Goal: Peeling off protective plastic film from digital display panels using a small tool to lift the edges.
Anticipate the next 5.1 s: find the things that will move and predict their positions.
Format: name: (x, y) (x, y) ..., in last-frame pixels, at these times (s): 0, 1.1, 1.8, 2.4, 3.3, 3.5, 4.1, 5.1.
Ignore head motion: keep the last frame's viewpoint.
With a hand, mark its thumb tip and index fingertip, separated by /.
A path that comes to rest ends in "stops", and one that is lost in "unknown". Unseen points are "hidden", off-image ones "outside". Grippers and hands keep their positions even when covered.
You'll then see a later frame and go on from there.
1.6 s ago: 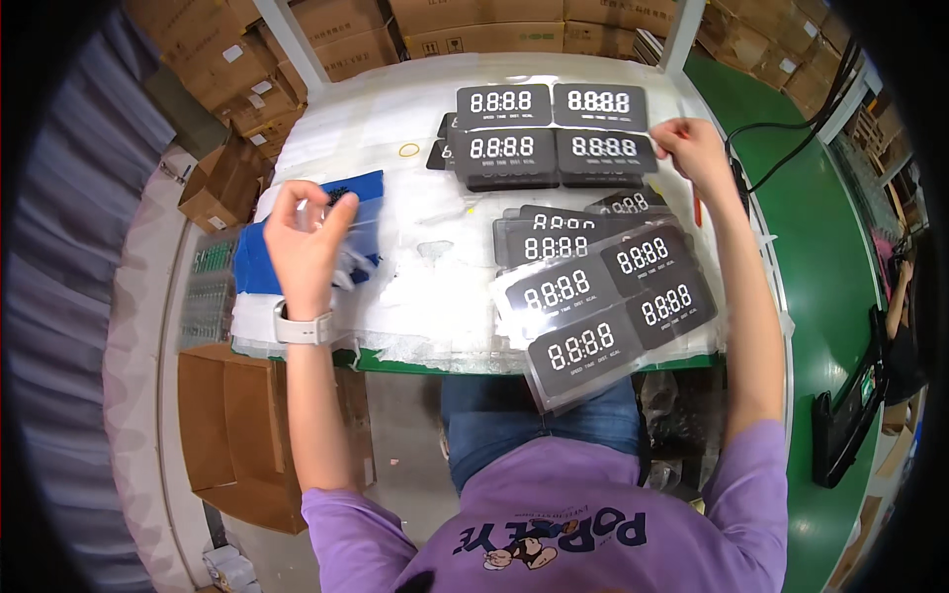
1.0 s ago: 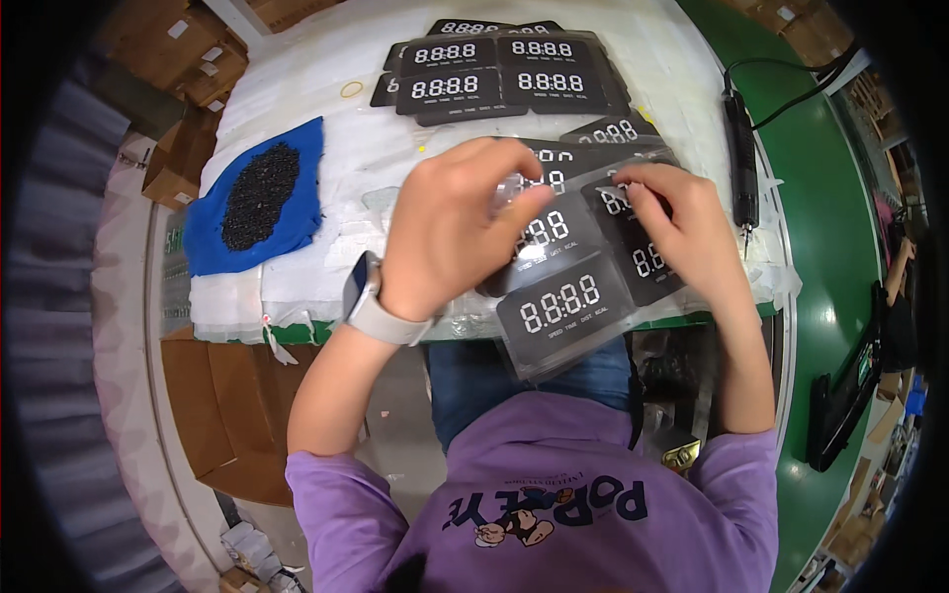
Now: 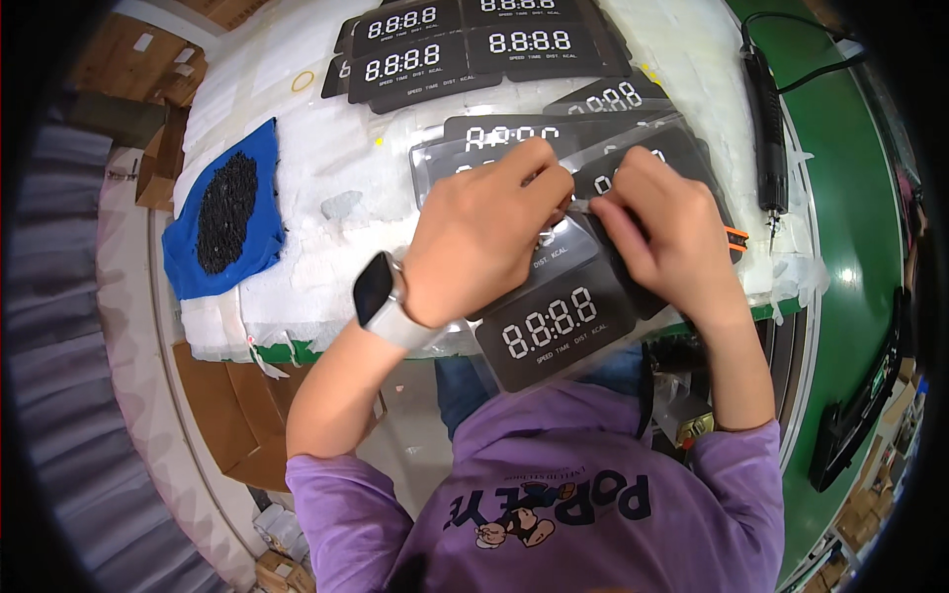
orange utility knife: (655, 224) (684, 288) (685, 288) (688, 284) (719, 250) stops
crumpled bunch of clear plastic film: (546, 225) (577, 267) (574, 265) (582, 246) (597, 206) (612, 208) (617, 219) hidden
sheet of four black display panels: (601, 252) (598, 234) (596, 229) (598, 234) (506, 233) (491, 235) stops
left hand: (533, 205)/(550, 190) (583, 268)/(588, 252) (581, 263)/(586, 247) (569, 284)/(578, 278) (630, 198)/(636, 167) (627, 209)/(625, 191) (635, 219)/(635, 196) (631, 210)/(647, 198)
right hand: (602, 204)/(623, 202) (642, 257)/(661, 260) (644, 258)/(664, 261) (649, 256)/(669, 255) (691, 207)/(709, 217) (685, 205)/(698, 210) (690, 212)/(705, 217) (673, 233)/(669, 194)

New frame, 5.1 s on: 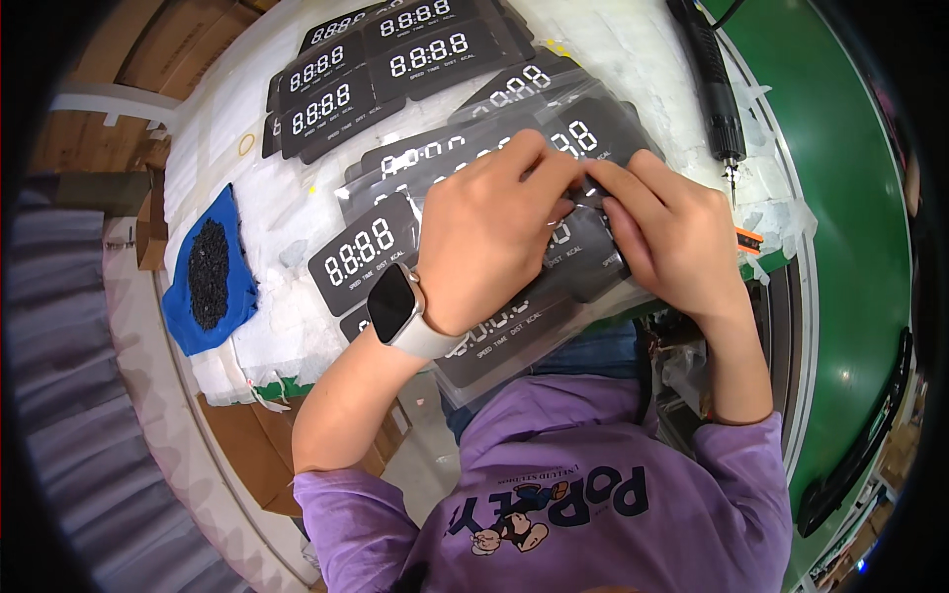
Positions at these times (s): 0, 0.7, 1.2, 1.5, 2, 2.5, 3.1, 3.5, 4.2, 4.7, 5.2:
orange utility knife: (667, 216) (682, 208) (620, 192) (678, 165) (661, 140) (640, 152) (643, 163) (641, 169) (643, 185) (601, 343) outside
crumpled bunch of clear plastic film: hidden (438, 312) (371, 333) (331, 345) (257, 230) (517, 155) (526, 165) (540, 170) (243, 242) (241, 252) (219, 271)
sheet of four black display panels: (430, 252) (376, 292) (371, 285) (445, 230) (437, 249) (437, 258) (438, 259) (432, 265) (432, 247) (461, 307) outside
left hand: (558, 200)/(568, 184) (441, 284)/(458, 271) (478, 258)/(499, 240) (329, 328)/(329, 316) (284, 183)/(270, 160) (522, 150)/(514, 139) (530, 160)/(533, 142) (518, 154)/(523, 146) (220, 202)/(207, 214) (197, 227)/(190, 225) (179, 253)/(171, 245)
right hand: (614, 212)/(596, 172) (623, 199)/(606, 175) (545, 205)/(552, 203) (624, 171)/(627, 180) (577, 143)/(604, 113) (593, 125)/(606, 126) (585, 152)/(598, 147) (578, 161)/(562, 137) (551, 168)/(562, 124) (547, 358)/(513, 335) outside

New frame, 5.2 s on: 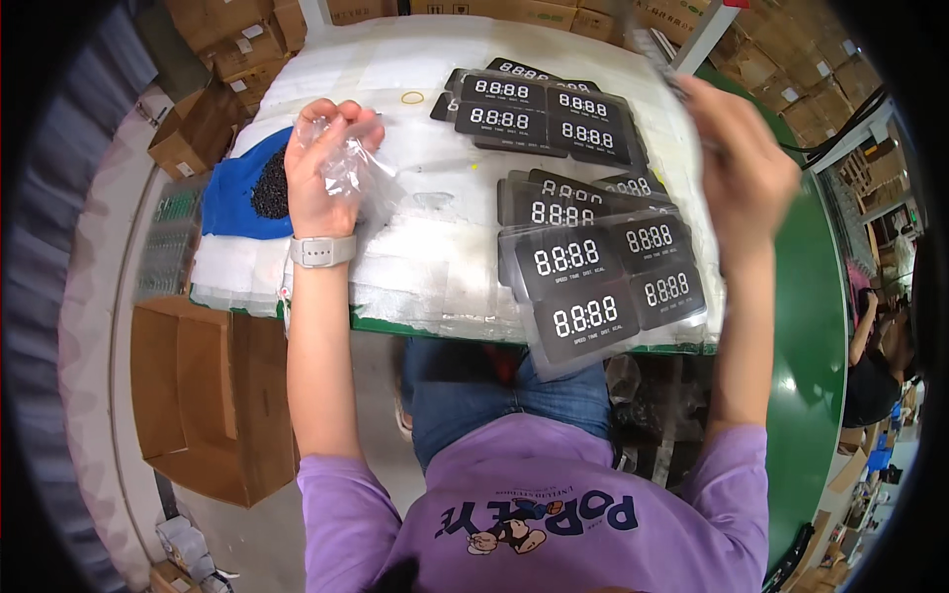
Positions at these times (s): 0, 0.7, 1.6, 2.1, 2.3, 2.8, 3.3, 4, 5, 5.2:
orange utility knife: (712, 148) (680, 207) (659, 265) (658, 266) (655, 260) (676, 296) (671, 312) (669, 310) (679, 252) (678, 254)
crumpled bunch of clear plastic film: (350, 166) (380, 184) (587, 249) (580, 264) (486, 247) (521, 218) (596, 300) hidden (618, 201) (613, 216)
sheet of four black display panels: (660, 62) (550, 110) stops
sheet of four black display panels: (626, 277) (626, 277) (622, 284) (621, 282) (619, 281) (621, 268) (618, 279) (617, 279) (549, 272) (554, 273)
left hand: (330, 120)/(326, 108) (376, 134)/(401, 134) (590, 252)/(599, 235) (576, 249)/(587, 240) (477, 241)/(485, 234) (537, 208)/(547, 194) (605, 298)/(602, 284) (581, 308)/(598, 298) (613, 198)/(627, 187) (615, 223)/(617, 215)
right hand: (695, 116)/(679, 77) (656, 191)/(649, 201) (626, 256)/(641, 252) (626, 254)/(639, 256) (628, 246)/(643, 250) (655, 276)/(662, 282) (644, 295)/(657, 295) (636, 298)/(652, 298) (660, 223)/(668, 229) (653, 228)/(662, 230)

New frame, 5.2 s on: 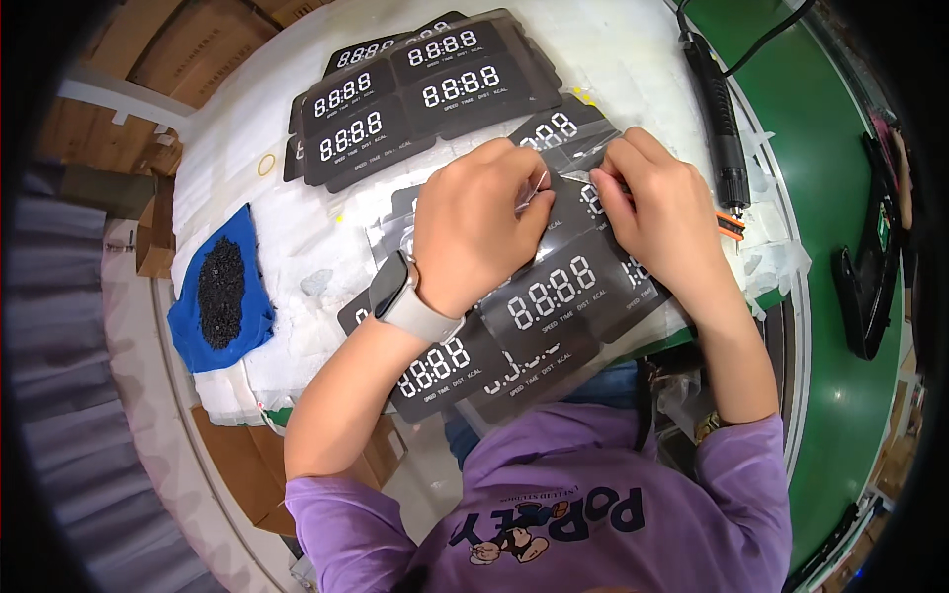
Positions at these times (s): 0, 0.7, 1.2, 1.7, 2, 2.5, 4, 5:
orange utility knife: (647, 200) (650, 206) (652, 203) (645, 206) (645, 207) (721, 239) (677, 282) (607, 321)
crumpled bunch of clear plastic film: (532, 187) (554, 202) (555, 211) (545, 212) (374, 297) (483, 256) hidden (248, 382)
sheet of four black display panels: (472, 304) (468, 306) (467, 304) (454, 305) (469, 296) (460, 296) (463, 283) (479, 264)
left hand: (539, 195)/(536, 184) (550, 196)/(551, 194) (550, 191)/(557, 175) (539, 180)/(540, 182) (383, 286)/(372, 283) (495, 228)/(499, 221) (580, 243)/(592, 236) (235, 342)/(225, 361)
right hand: (598, 175)/(613, 172) (591, 198)/(613, 198) (592, 201)/(583, 182) (588, 194)/(580, 177) (591, 192)/(580, 181) (695, 207)/(675, 196) (625, 266)/(620, 241) (533, 351)/(523, 290)

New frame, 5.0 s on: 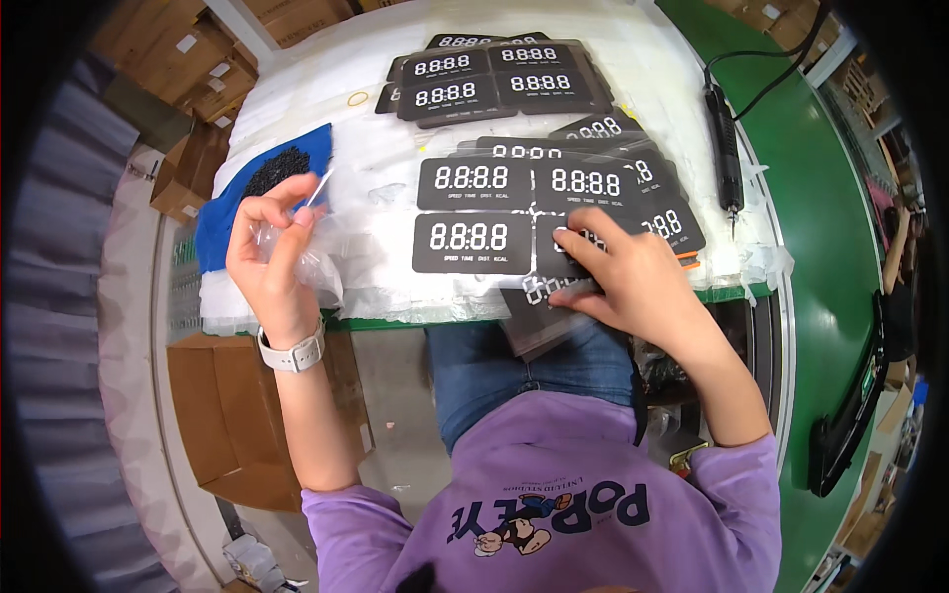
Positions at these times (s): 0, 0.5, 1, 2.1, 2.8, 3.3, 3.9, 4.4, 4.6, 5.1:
orange utility knife: (630, 274) (697, 94) hidden (662, 207) (638, 207) (638, 207) (638, 207) (636, 211) (636, 211) (629, 194)
crumpled bunch of clear plastic film: (297, 252) (315, 254) (347, 215) (408, 216) (552, 204) (552, 203) (551, 204) (560, 208) (560, 214) (343, 209)
sheet of four black display panels: (534, 211) (556, 24) (465, 83) (479, 80) stops
sheet of four black display panels: (605, 230) (605, 230) (605, 230) (605, 230) (605, 232) (602, 231) (603, 227) (601, 227) (602, 226) (590, 211)
left hand: (303, 209)/(283, 223) (306, 216)/(292, 225) (375, 203)/(361, 195) (422, 211)/(445, 171) (559, 202)/(555, 191) (556, 203)/(552, 190) (557, 203)/(553, 190) (559, 204)/(569, 189) (552, 194)/(556, 186) (365, 194)/(349, 183)
right hand: (564, 296)/(566, 237) (667, 42)/(664, 17) (540, 83)/(547, 81) (653, 202)/(655, 197) (620, 197)/(634, 199) (623, 195)/(640, 199) (624, 195)/(643, 200) (617, 206)/(636, 208) (617, 201)/(635, 201) (618, 183)/(628, 186)

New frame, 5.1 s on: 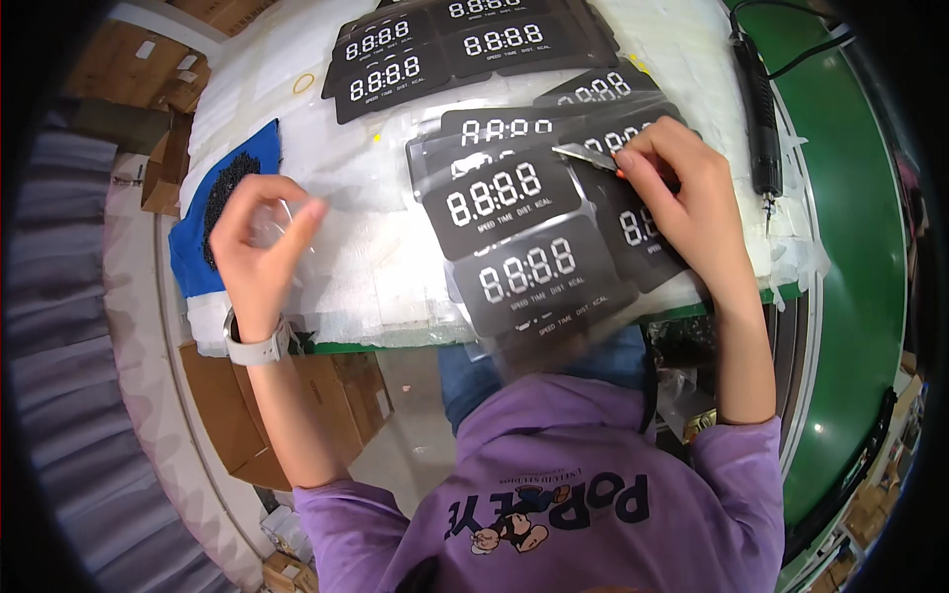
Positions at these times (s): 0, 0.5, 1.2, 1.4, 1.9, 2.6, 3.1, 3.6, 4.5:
orange utility knife: (641, 175) (669, 241) (663, 239) (663, 239) (659, 251) (645, 229) (729, 204) (714, 216) (713, 230)
crumpled bunch of clear plastic film: (294, 230) (545, 234) (551, 240) (549, 242) (436, 273) (276, 323) (385, 222) (626, 195) hidden
sheet of four black display panels: (589, 205) (589, 213) (587, 207) (587, 207) (590, 210) (587, 197) (552, 192) (539, 189) (543, 189)
left hand: (316, 206)/(295, 197) (527, 223)/(551, 208) (562, 236)/(560, 218) (567, 234)/(558, 224) (567, 235)/(575, 220) (264, 323)/(241, 316) (426, 211)/(427, 164) (635, 188)/(635, 178) (647, 183)/(659, 176)
right hand: (626, 162)/(639, 164) (654, 223)/(663, 227) (642, 227)/(668, 232) (642, 224)/(668, 233) (632, 240)/(654, 244) (625, 206)/(616, 195) (714, 190)/(725, 178) (700, 194)/(715, 208) (695, 212)/(707, 215)

